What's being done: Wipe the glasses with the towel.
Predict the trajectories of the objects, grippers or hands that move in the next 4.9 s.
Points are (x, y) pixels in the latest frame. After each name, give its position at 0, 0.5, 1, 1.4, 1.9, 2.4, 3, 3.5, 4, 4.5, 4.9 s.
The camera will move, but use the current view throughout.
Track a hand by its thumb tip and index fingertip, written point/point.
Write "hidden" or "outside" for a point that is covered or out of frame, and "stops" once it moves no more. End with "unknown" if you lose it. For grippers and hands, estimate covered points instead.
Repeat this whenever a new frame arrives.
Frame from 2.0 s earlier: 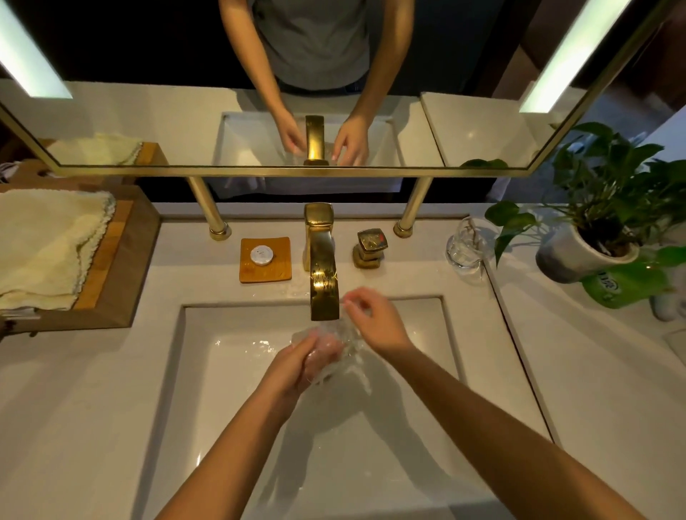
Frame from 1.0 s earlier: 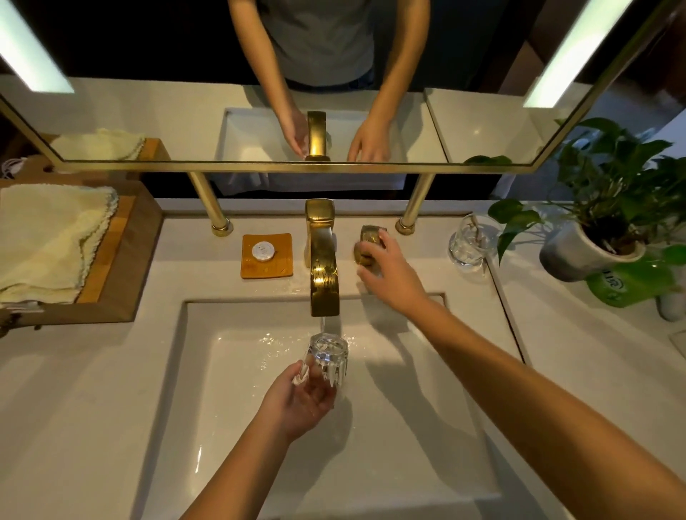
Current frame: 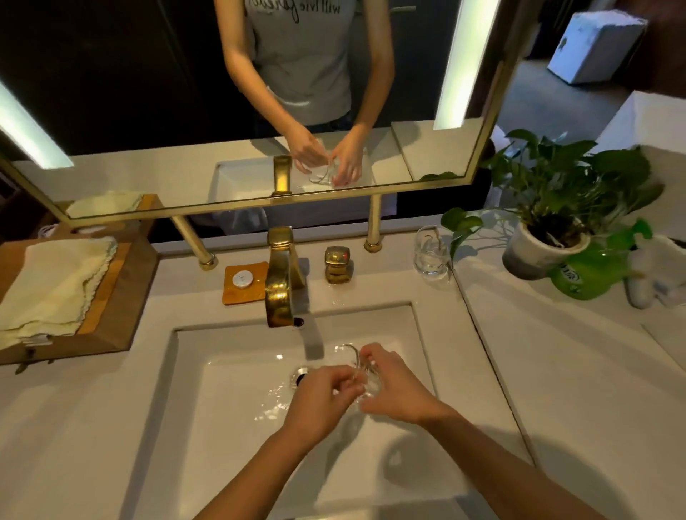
clear drinking glass: (357, 372) (387, 274) (386, 255) stops
pale yellow towel: (56, 287) (56, 287) (56, 287) (56, 287) (56, 287) (56, 287) (56, 287) (82, 295) (163, 344) (231, 391) (299, 393)
left hand: (363, 388)/(371, 383) (389, 274)/(402, 266) (395, 266)/(406, 260) (403, 268)/(399, 242) (354, 367)/(338, 323) (183, 408)/(155, 356) outside (48, 299)/(46, 282) (122, 349)/(125, 332) (204, 363)/(244, 370) (281, 362)/(305, 368)
right hand: (355, 405)/(354, 361) (377, 291)/(393, 259) (384, 271)/(398, 246) (386, 273)/(395, 248) (381, 338)/(388, 302) (215, 403)/(227, 351) (82, 293)/(103, 277) (101, 304)/(123, 272) (158, 317)/(178, 295) (226, 410)/(215, 405) (357, 339)/(355, 328)

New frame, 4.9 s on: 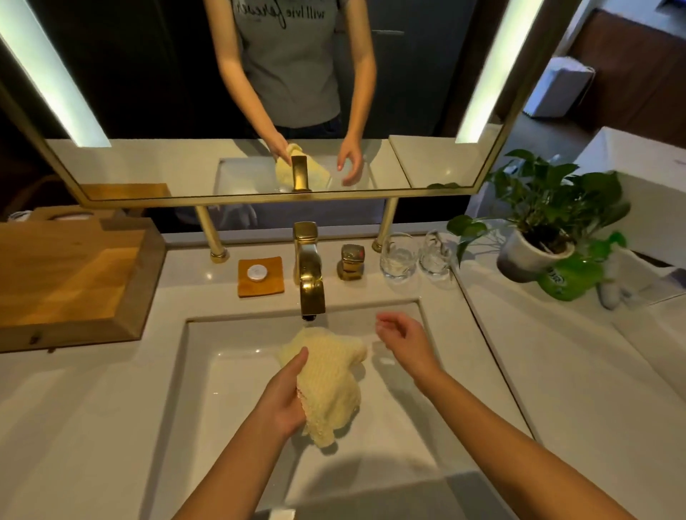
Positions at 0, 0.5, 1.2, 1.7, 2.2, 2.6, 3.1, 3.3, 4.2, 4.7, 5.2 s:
clear drinking glass: (398, 257) (401, 252) (398, 359) (326, 370) (322, 381) (320, 381) (317, 360) (305, 349) (304, 342) (324, 344) (317, 365)
pale yellow towel: (325, 381) (334, 372) (310, 386) (291, 384) (302, 379) (297, 412) (283, 356) (286, 369) (284, 359) (311, 324) (301, 325)
left hand: (311, 350)/(330, 357) (331, 341)/(342, 347) (312, 362)/(312, 366) (289, 377)/(300, 365) (336, 401)/(331, 383) (314, 355)/(333, 355) (336, 380)/(317, 370) (315, 350)/(315, 336) (308, 322)/(313, 319) (339, 358)/(326, 339) (342, 352)/(318, 342)
right hand: (378, 330)/(375, 320) (380, 260)/(421, 251) (391, 379)/(386, 336) (314, 400)/(306, 338) (302, 358)/(293, 379) (316, 407)/(301, 346) (309, 325)/(295, 376) (298, 380)/(304, 326) (304, 388)/(292, 308) (321, 327)/(289, 365) (308, 343)/(279, 344)

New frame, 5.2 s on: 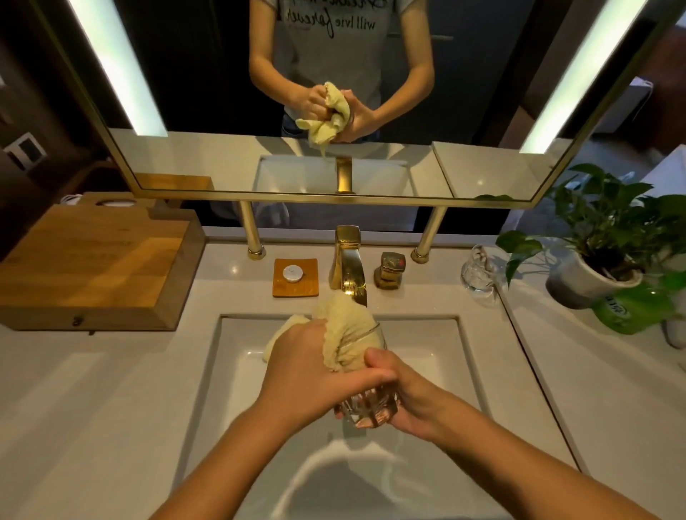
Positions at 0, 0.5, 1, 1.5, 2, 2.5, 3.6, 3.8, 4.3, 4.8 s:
clear drinking glass: (362, 382) (333, 352) (335, 380) (337, 358) (324, 379) (314, 372) (189, 364) (160, 352) (150, 354) (158, 355)
pale yellow towel: (341, 333) (288, 334) (339, 414) (296, 341) (328, 434) (307, 423) (212, 463) (191, 468) (175, 471) (216, 452)
left hand: (396, 372)/(366, 357) (363, 381)/(353, 336) (358, 415)/(357, 342) (365, 391)/(345, 350) (336, 412)/(343, 355) (332, 414)/(329, 351) (203, 429)/(211, 415) (177, 435)/(180, 432) (161, 429)/(159, 428) (211, 415)/(217, 406)
right hand: (362, 359)/(320, 353) (322, 376)/(325, 315) (326, 356)/(302, 320) (308, 338)/(317, 319) (316, 359)/(295, 315) (303, 366)/(296, 327) (173, 400)/(157, 331) (139, 385)/(134, 322) (136, 389)/(124, 329) (232, 353)/(239, 367)

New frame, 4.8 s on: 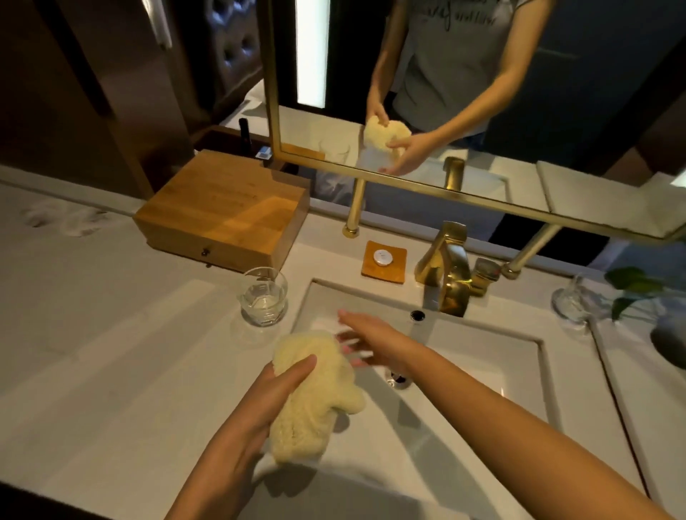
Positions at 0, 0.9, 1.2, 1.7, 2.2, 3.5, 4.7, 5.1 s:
clear drinking glass: (577, 301) (577, 301) (581, 302) (575, 319) (519, 350) (471, 368) (474, 350) (464, 361)
pale yellow towel: (312, 391) (497, 381) (478, 375) (451, 379) (422, 389) (445, 406) (489, 366) (446, 406)
left hand: (314, 358)/(316, 354) (499, 367)/(481, 365) (487, 355)/(474, 360) (459, 361)/(451, 363) (430, 371)/(421, 363) (494, 386)/(479, 358) (554, 417)/(538, 364) (500, 343)/(517, 348)
right hand: (335, 311)/(332, 327) (566, 343)/(569, 332) (563, 309)/(608, 310) (562, 311)/(603, 312) (511, 364)/(516, 308) (484, 363)/(459, 309) (503, 306)/(479, 330) (462, 381)/(471, 304)

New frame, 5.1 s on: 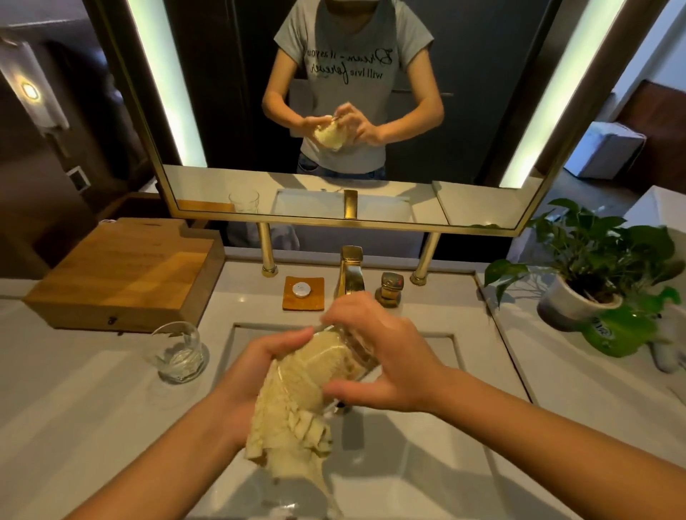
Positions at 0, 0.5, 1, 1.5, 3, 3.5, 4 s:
clear drinking glass: (334, 365) (353, 347) (333, 347) (343, 353) (321, 328) (323, 327) (313, 307)
pale yellow towel: (297, 405) (330, 354) (311, 351) (330, 354) (320, 397) (291, 340) (320, 375)
left hand: (330, 339)/(358, 341) (361, 353)/(362, 334) (355, 365)/(351, 326) (364, 381)/(358, 349) (340, 386)/(343, 320) (348, 364)/(331, 315) (319, 318)/(328, 302)
right hand: (323, 382)/(322, 313) (348, 316)/(342, 344) (322, 388)/(340, 326) (333, 324)/(322, 347) (304, 334)/(291, 289) (305, 319)/(308, 288) (307, 320)/(315, 256)

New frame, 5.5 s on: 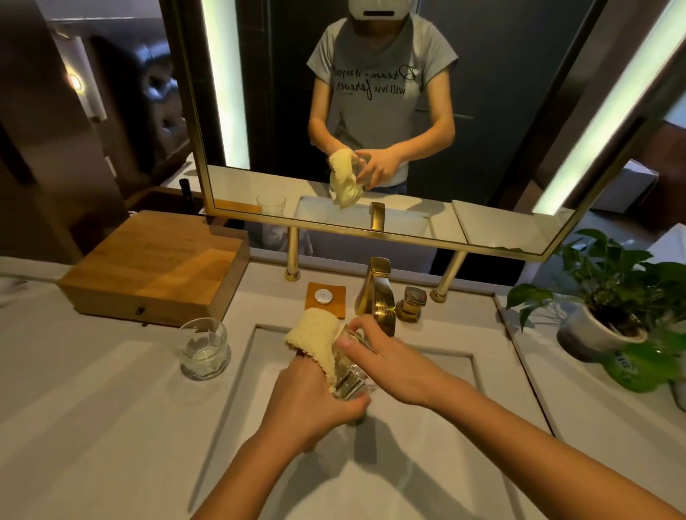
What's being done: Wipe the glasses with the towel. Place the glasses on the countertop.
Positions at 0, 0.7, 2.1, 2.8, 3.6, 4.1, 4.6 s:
clear drinking glass: (354, 365) (292, 381) (149, 424) stops
pale yellow towel: (317, 341) (273, 456) outside (240, 388) (174, 243) (179, 248) (168, 251)
left hand: (369, 395)/(354, 364) (312, 434)/(304, 380) outside/(253, 476) (175, 410)/(192, 387) (156, 220)/(153, 202) (166, 258)/(167, 236) (126, 320)/(121, 291)
right hand: (335, 338)/(342, 328) (283, 405)/(274, 340) (231, 434)/(232, 465) (280, 301)/(271, 296) (214, 242)/(227, 226) (203, 276)/(214, 251) (203, 324)/(218, 306)

